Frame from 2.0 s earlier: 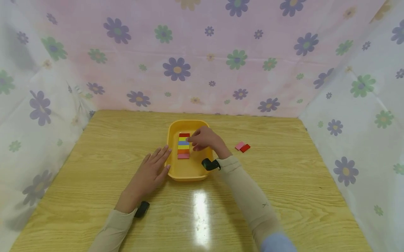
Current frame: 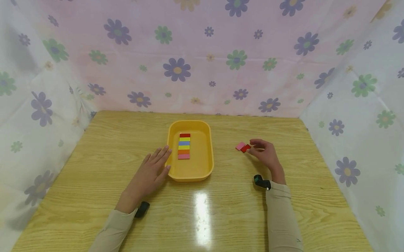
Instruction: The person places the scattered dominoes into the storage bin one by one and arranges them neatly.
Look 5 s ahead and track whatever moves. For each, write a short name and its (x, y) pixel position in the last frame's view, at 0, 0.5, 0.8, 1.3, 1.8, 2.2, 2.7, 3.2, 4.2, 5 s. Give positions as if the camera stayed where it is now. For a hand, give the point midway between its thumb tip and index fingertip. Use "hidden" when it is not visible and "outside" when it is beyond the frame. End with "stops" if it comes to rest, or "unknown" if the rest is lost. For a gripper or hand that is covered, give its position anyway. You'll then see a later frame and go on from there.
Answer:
red domino: (246, 148) (246, 148) (244, 150) (244, 150) (243, 151) (243, 151) (241, 153) (237, 156) (216, 164) (190, 158)
right hand: (245, 145) (243, 147) (242, 149) (241, 152) (241, 153) (241, 153) (239, 155) (235, 159) (215, 163) (191, 155)

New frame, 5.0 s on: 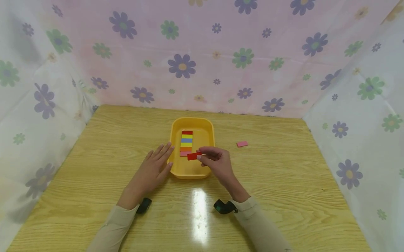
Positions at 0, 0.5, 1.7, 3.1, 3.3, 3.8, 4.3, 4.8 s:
red domino: (194, 156) (186, 150) (186, 159) stops
right hand: (194, 154) (183, 148) (186, 155) (211, 137) (224, 139) (237, 142) (241, 143) (239, 145)

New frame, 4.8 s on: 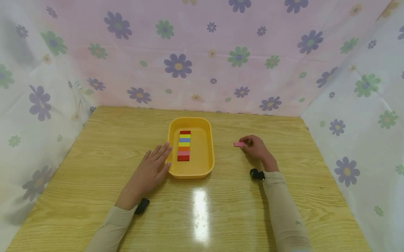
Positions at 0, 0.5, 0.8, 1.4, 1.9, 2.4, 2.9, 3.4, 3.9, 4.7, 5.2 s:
pink domino: (239, 144) (239, 144) (239, 144) (239, 146) (237, 148) (232, 151) (227, 154) (222, 154) (218, 152) (190, 152) (184, 159)
right hand: (237, 144) (237, 145) (237, 145) (236, 147) (234, 149) (230, 152) (224, 154) (221, 154) (217, 151) (190, 149) (182, 151)

